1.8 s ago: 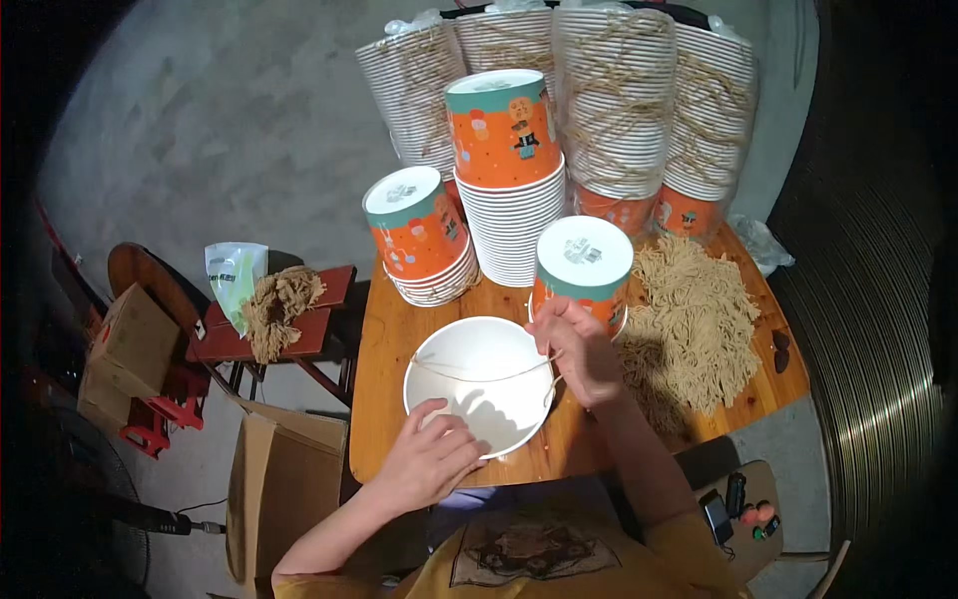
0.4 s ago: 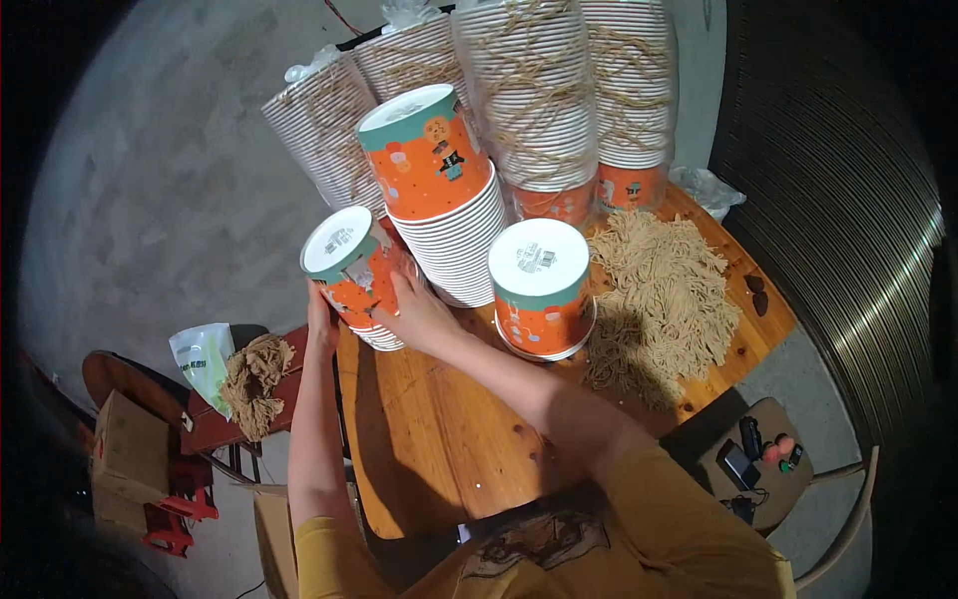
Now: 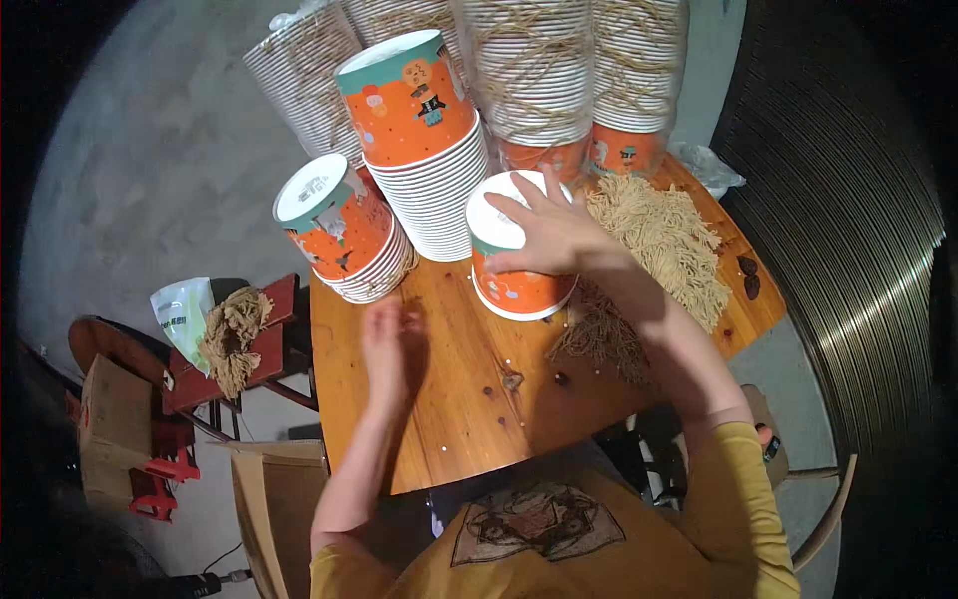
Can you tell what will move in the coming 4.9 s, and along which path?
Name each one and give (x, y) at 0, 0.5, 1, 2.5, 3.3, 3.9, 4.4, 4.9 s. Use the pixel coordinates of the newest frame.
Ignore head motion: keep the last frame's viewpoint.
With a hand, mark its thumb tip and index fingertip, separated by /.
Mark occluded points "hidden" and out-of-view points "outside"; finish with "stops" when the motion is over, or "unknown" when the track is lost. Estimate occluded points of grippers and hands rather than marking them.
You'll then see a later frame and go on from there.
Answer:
orange paper bucket with teal band: (522, 244) (532, 243) (611, 155) (406, 338) stops
piece of tan twine: hidden hidden hidden (486, 391) (489, 443) (471, 441) (480, 413) (486, 335)
left hand: (392, 305)/(396, 304) (466, 287)/(478, 277) (469, 288)/(479, 287) (474, 435)/(476, 415) (483, 449)/(499, 451) (460, 451)/(441, 453) (474, 424)/(459, 420) (452, 354)/(441, 322)
right hand: (492, 276)/(497, 197) (518, 236)/(516, 195) (685, 139)/(682, 99) (583, 353)/(587, 347) (485, 422)/(490, 412) (486, 441)/(489, 433) (492, 417)/(494, 413) (495, 347)/(498, 348)

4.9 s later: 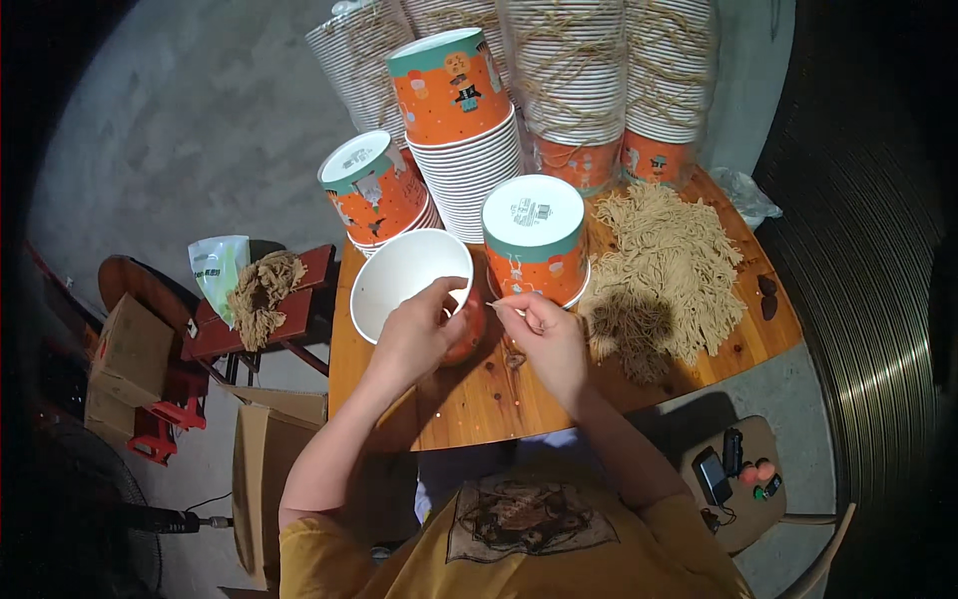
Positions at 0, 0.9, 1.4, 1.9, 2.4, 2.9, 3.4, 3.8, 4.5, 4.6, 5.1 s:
piece of tan twine: (498, 304) (486, 310) (480, 313) (478, 297) (485, 289) (480, 304) (471, 311) (488, 303) stops
left hand: (464, 315)/(460, 286) (448, 346)/(457, 298) (467, 311)/(463, 313) (475, 271)/(476, 273) (483, 294)/(485, 296) (479, 288)/(481, 293) (472, 298)/(476, 289) (473, 302)/(471, 288) (478, 313)/(477, 300) (477, 308)/(473, 299) (475, 306)/(467, 299)

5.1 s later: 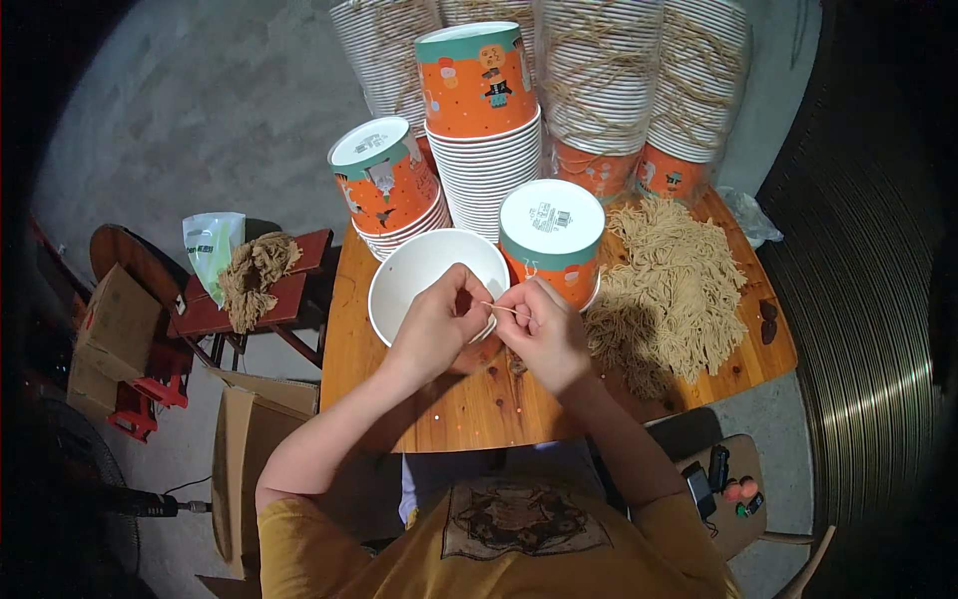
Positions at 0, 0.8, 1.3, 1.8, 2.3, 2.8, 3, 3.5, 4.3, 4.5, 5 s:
orange paper bucket with teal band: (440, 297) (434, 302) (433, 302) (435, 299) (434, 299) (434, 299) (422, 298) (419, 305) (415, 323) (416, 321) (421, 313)
piece of tan twine: (498, 307) (497, 305) (499, 299) (500, 296) (501, 306) (504, 315) (488, 326) (450, 351) (465, 273) (470, 280) (460, 310)
left hand: (483, 310)/(475, 303) (484, 307)/(479, 289) (492, 303)/(483, 287) (497, 307)/(492, 289) (482, 301)/(479, 295) (491, 332)/(475, 302) (467, 351)/(462, 314) (449, 361)/(453, 345) (355, 306)/(359, 312) (359, 301)/(360, 306) (343, 302)/(362, 283)
right hand: (500, 316)/(506, 306) (497, 317)/(506, 307) (506, 309)/(511, 296) (503, 309)/(507, 304) (508, 311)/(512, 308) (524, 315)/(519, 305) (518, 317)/(513, 305) (466, 354)/(455, 349) (607, 246)/(587, 237) (616, 253)/(598, 254) (561, 300)/(553, 314)

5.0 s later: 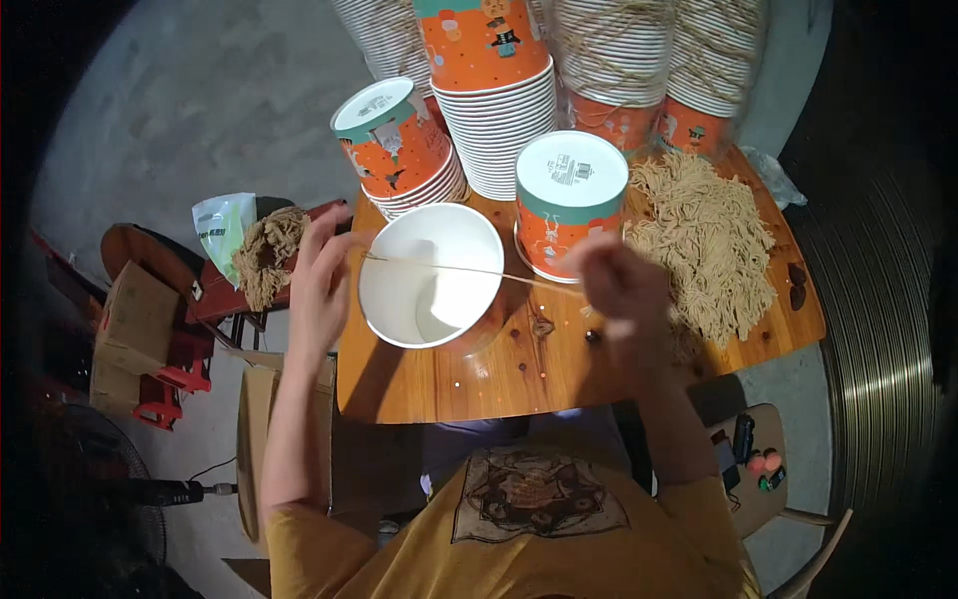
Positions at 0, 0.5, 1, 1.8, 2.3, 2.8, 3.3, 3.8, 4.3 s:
orange paper bucket with teal band: (433, 277) (428, 276) (429, 277) (429, 277) (430, 277) (432, 281) (445, 280) stops
piece of tan twine: (472, 271) (454, 278) (457, 272) (451, 271) (483, 271) (483, 273) (489, 281) (489, 272) (492, 263)
left hand: (350, 271)/(368, 250) (470, 332)/(473, 291) (466, 335)/(473, 283) (474, 302)/(482, 286) (466, 278)/(462, 281) (495, 266)/(491, 269) (506, 272)/(509, 274) (521, 283)/(521, 277) (522, 276)/(524, 277)
right hand: (582, 256)/(573, 272) (513, 318)/(516, 309) (513, 308)/(519, 303) (499, 302)/(504, 297) (524, 307)/(534, 302) (508, 308)/(522, 306) (519, 302)/(530, 290) (506, 269)/(517, 256) (540, 277)/(538, 264)

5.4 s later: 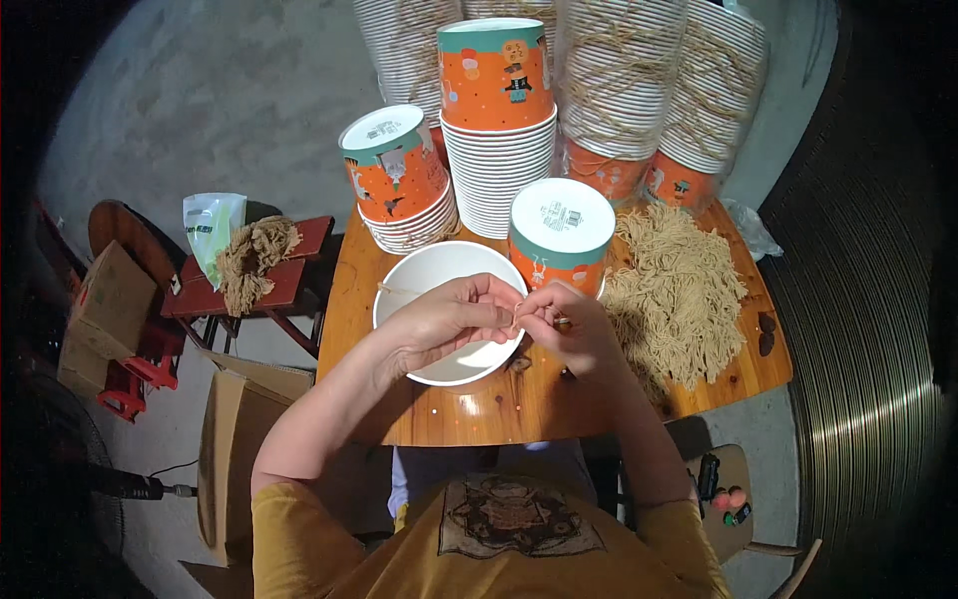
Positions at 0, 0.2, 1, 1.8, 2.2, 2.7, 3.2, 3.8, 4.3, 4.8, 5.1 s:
left hand: (512, 319)/(519, 305) (513, 327)/(518, 304) (509, 321)/(512, 305) (506, 301)/(508, 298) (516, 309)/(521, 309) (517, 306)/(522, 309) (525, 312)/(523, 310) (521, 311)/(525, 308) (519, 319)/(513, 295) (517, 330)/(515, 305) (518, 333)/(515, 311)
right hand: (528, 325)/(524, 313) (526, 323)/(523, 311) (537, 324)/(532, 316) (536, 297)/(527, 288) (502, 291)/(495, 282) (540, 319)/(542, 319) (543, 322)/(545, 332) (513, 340)/(523, 331) (540, 312)/(523, 294) (538, 315)/(537, 314) (533, 313)/(530, 311)

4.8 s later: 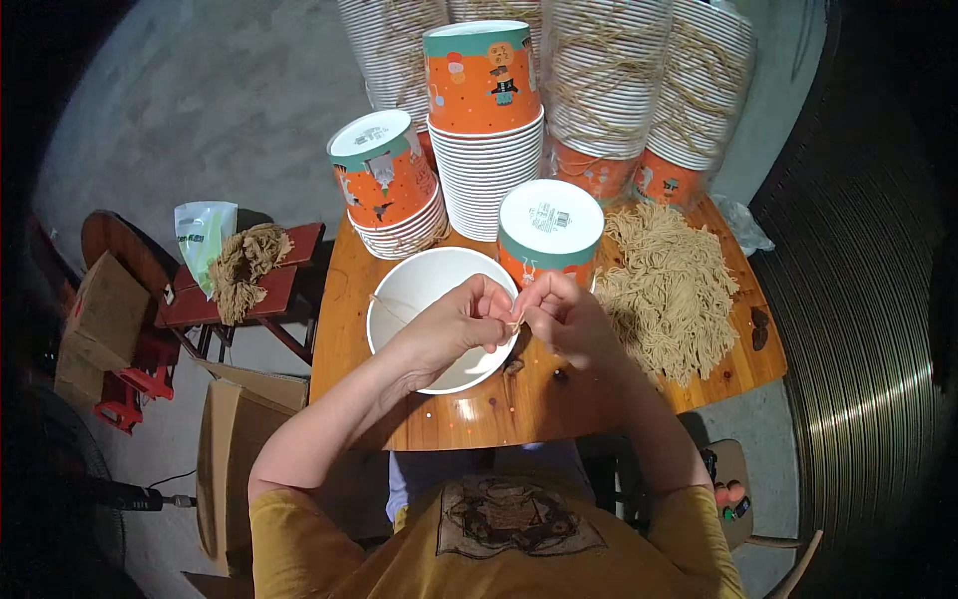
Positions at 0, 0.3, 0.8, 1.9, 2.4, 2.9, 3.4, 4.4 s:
left hand: (508, 333)/(505, 308) (508, 336)/(505, 314) (497, 349)/(496, 323) (494, 335)/(485, 324) (497, 332)/(488, 317) (503, 326)/(496, 298) stops
right hand: (528, 317)/(528, 316) (523, 315)/(520, 313) (514, 337)/(517, 326) (513, 338)/(524, 324) (516, 334)/(524, 323) (519, 333)/(524, 321) (519, 333)/(519, 330) (526, 322)/(520, 332)

